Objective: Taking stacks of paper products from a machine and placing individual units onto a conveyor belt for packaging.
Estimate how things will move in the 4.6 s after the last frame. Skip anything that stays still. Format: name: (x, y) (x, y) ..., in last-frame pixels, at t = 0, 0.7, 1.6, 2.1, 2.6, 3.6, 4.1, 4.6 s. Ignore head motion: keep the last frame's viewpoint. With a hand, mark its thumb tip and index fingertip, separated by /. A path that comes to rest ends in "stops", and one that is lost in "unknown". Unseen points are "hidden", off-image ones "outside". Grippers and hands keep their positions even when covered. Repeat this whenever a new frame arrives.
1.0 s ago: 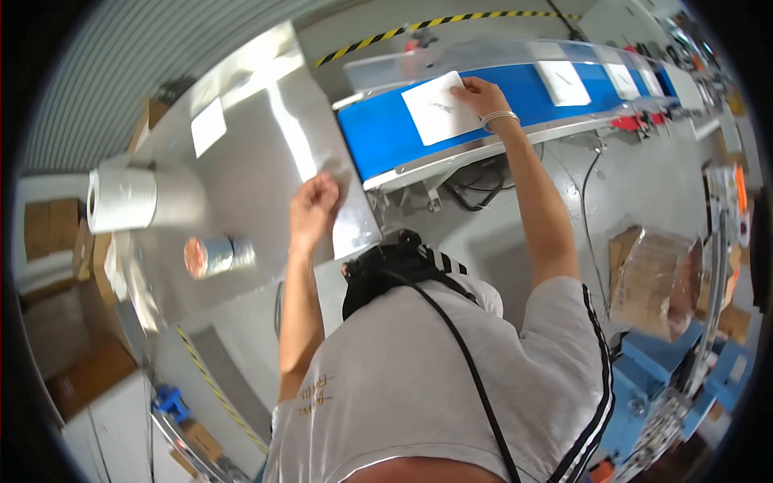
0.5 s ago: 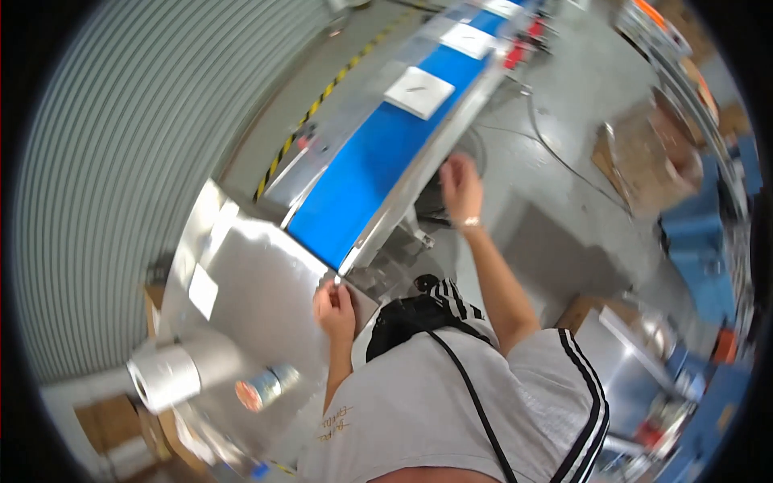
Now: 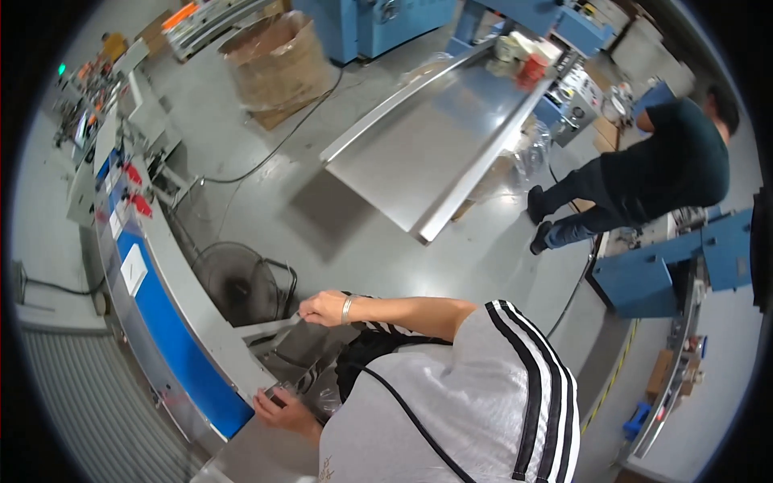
left hand: (274, 392)/(259, 392) (254, 377)/(235, 386) (469, 134)/(458, 122) (468, 138)/(455, 124) (468, 123)/(453, 115) (501, 57)/(490, 43) (503, 64)/(490, 44) (508, 62)/(493, 41)
right hand: (306, 321)/(305, 317) (421, 282)/(414, 271) (538, 184)/(532, 175) (535, 125)/(526, 121) (526, 110)/(520, 106) (518, 57)/(515, 59) (508, 40)/(502, 47) (513, 62)/(513, 53)

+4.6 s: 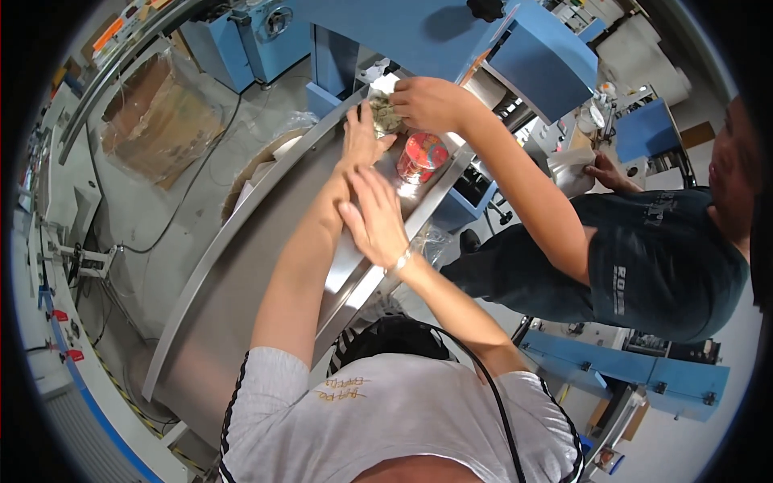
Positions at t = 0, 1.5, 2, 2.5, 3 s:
left hand: (389, 141)/(364, 103) (262, 301)/(261, 293) (257, 299)/(258, 291) stops
right hand: (347, 205)/(356, 173) (313, 294)/(321, 287) (310, 289)/(319, 283) stops

